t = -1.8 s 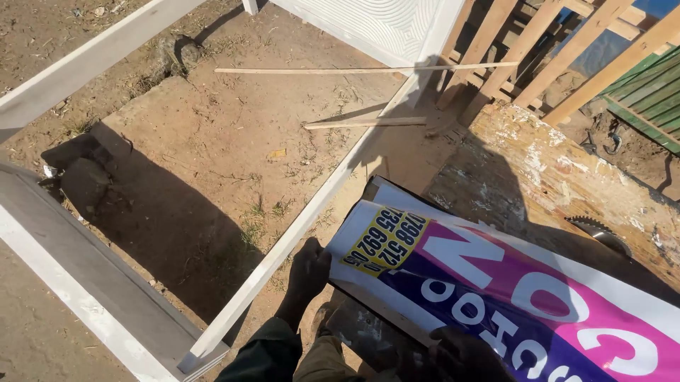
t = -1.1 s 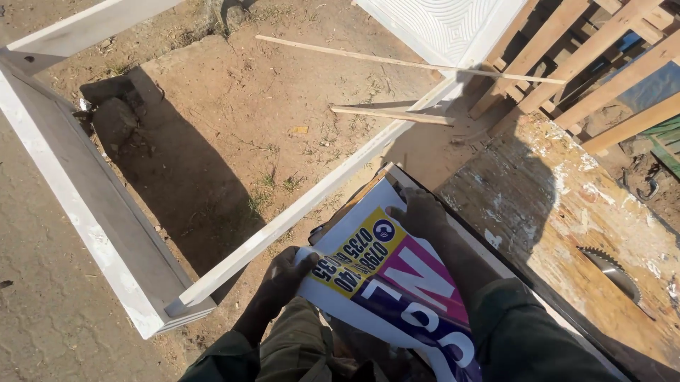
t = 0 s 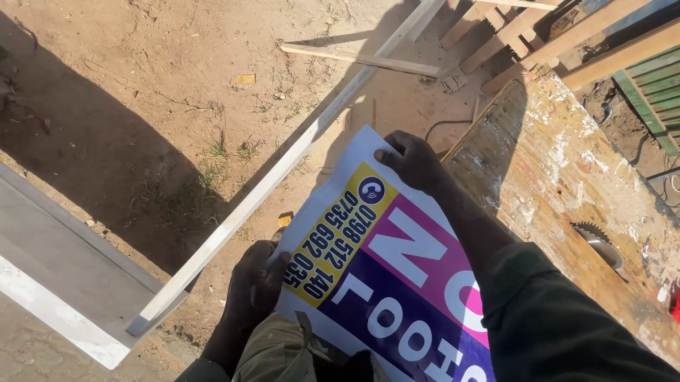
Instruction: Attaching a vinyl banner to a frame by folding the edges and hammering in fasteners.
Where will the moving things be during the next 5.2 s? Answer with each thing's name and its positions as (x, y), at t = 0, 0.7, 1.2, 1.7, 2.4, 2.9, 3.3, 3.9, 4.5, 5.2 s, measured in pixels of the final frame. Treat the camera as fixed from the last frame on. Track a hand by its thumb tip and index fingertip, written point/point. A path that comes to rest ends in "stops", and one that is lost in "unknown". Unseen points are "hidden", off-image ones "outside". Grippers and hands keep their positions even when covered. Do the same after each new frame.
printed vinyl banner: (398, 271) (369, 248) (380, 258) (385, 257) (389, 254) (390, 248) (391, 247) (391, 247) (393, 254) (401, 270)
left hand: (284, 255)/(283, 260) (350, 140)/(352, 140) (364, 185)/(374, 174) (379, 185)/(381, 179) (371, 184)/(378, 174) (374, 182)/(380, 175) (374, 179)/(381, 174) (370, 178)/(376, 174) (368, 170)/(377, 169) (381, 176)/(373, 186)
right hand: (376, 149)/(385, 152) (384, 173)/(388, 176) (387, 201)/(394, 202) (385, 184)/(391, 189) (379, 175)/(386, 183) (378, 184)/(387, 187) (378, 172)/(389, 177) (382, 175)/(392, 180) (379, 175)/(388, 179) (382, 187)/(384, 182)

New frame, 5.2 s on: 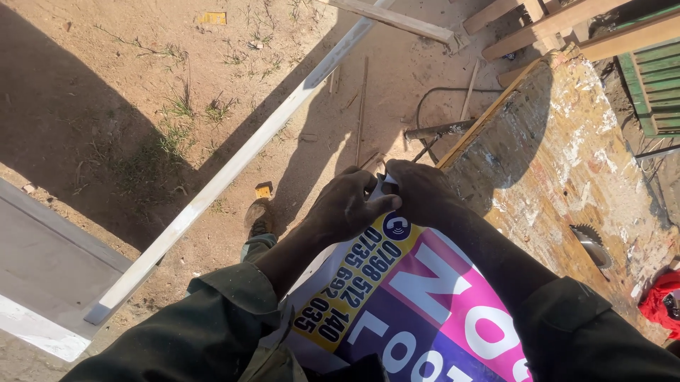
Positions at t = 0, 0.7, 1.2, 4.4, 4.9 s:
printed vinyl banner: (409, 302) (412, 301) (412, 306) hidden (421, 218)
metal hammer: hidden hidden hidden (289, 256) (277, 340)
left hand: (394, 193)/(380, 197) (375, 185)/(377, 191) (381, 176)/(380, 184) unknown
right hand: (388, 194)/(391, 188) (384, 188)/(388, 186) (385, 184)/(389, 181) (303, 272)/(298, 271) (301, 346)/(300, 343)

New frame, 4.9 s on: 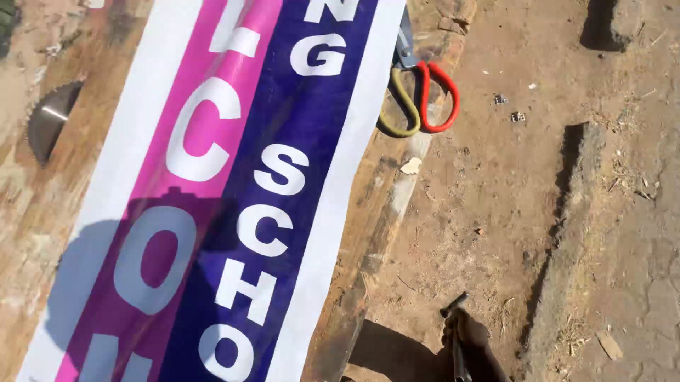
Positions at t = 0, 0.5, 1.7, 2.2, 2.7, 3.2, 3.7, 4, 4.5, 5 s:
printed vinyl banner: (212, 191) (285, 134) (347, 190) (345, 179) (350, 164) (374, 137) (358, 108) (357, 99) (359, 89) (333, 121)
metal hammer: (457, 340) (274, 261) outside stops
bunch of small dark nails: hidden hidden hidden hidden hidden outside outside outside (8, 374) (57, 339)
right hand: (454, 312)/(447, 317) outside outside unknown

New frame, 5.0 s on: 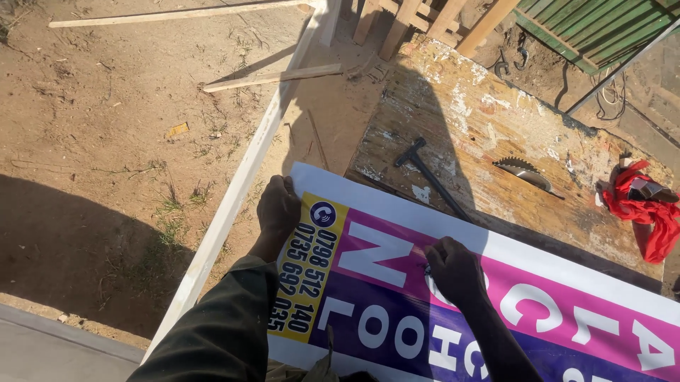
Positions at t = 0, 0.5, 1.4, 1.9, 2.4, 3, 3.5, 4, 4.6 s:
printed vinyl banner: (462, 302) (349, 264) (309, 241) (325, 250) (340, 255) (337, 272) (331, 273) (307, 274) (311, 269)
left hand: (294, 180)/(295, 191) (283, 174)/(286, 186) (275, 188)/(273, 187) (273, 185)/(278, 190) (275, 184)/(280, 190) (253, 281)/(246, 280) (247, 331)/(240, 342) (222, 337)/(215, 332) (227, 297)/(222, 308)
right hand: (430, 252)/(431, 255) (294, 191)/(300, 173) (281, 182)/(293, 184) (277, 178)/(289, 178) (285, 182)/(299, 183) (294, 186)/(299, 187) (289, 186)/(301, 185) (282, 189)/(307, 185) (276, 191)/(304, 185)

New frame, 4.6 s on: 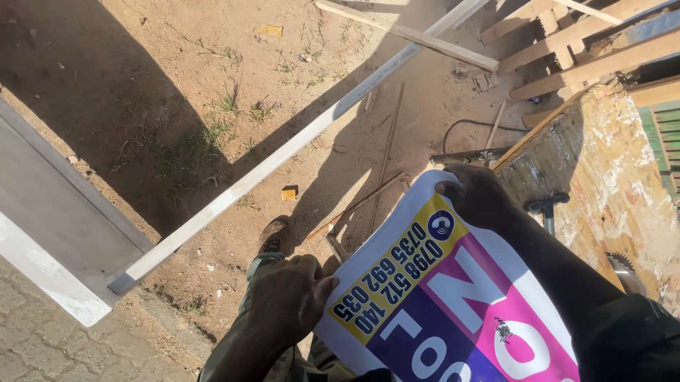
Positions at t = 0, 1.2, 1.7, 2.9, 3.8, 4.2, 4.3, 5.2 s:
printed vinyl banner: (446, 297) (474, 313) (476, 307) outside (506, 358) (496, 340) (492, 338) (480, 335)
single small nail: hidden hidden hidden hidden (514, 333) (489, 218) (474, 200) (455, 194)
left hand: (336, 276)/(320, 281) (437, 185)/(432, 185) (437, 180)/(432, 177) (451, 190)/(448, 191) (440, 191)/(435, 188) stops
right hand: (437, 189)/(452, 191) (441, 184)/(449, 191) (441, 183)/(448, 191) (526, 342)/(523, 336) (497, 313)/(499, 322) (465, 216)/(462, 213) (454, 201)/(452, 200) (437, 197)/(439, 193)

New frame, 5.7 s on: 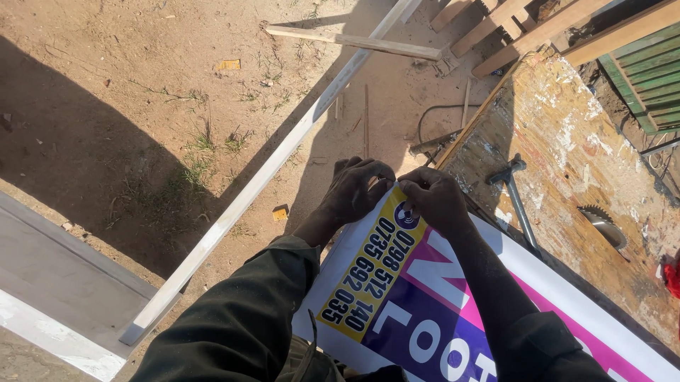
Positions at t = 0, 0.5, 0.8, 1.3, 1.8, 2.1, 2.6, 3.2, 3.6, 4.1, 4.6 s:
printed vinyl banner: (457, 302) (454, 299) (466, 304) (464, 289) (494, 309) (486, 313) (486, 308) (486, 306) (504, 317) (500, 328) (524, 376)
metal hammer: (517, 203) (517, 203) (517, 203) (515, 193) (467, 220) (423, 228) (435, 220) (422, 206) (448, 216) (437, 261) (492, 337)
left hand: (390, 181)/(392, 180) (389, 180)/(393, 180) (392, 181)/(394, 183) (391, 180)/(399, 183) (399, 183)/(396, 187) (395, 184)/(396, 187) (397, 183)/(397, 187) (387, 178)/(390, 180) (392, 182)/(386, 186) (373, 216)/(359, 213) outside/(374, 370)
right hand: (402, 184)/(399, 183) (393, 189)/(396, 189) (399, 185)/(402, 186) (514, 208)/(527, 209) (473, 244)/(455, 260) (417, 269)/(416, 276) (433, 260)/(420, 280) (422, 257)/(416, 267) (434, 249)/(417, 263) (438, 303)/(426, 323) (479, 370)/outside

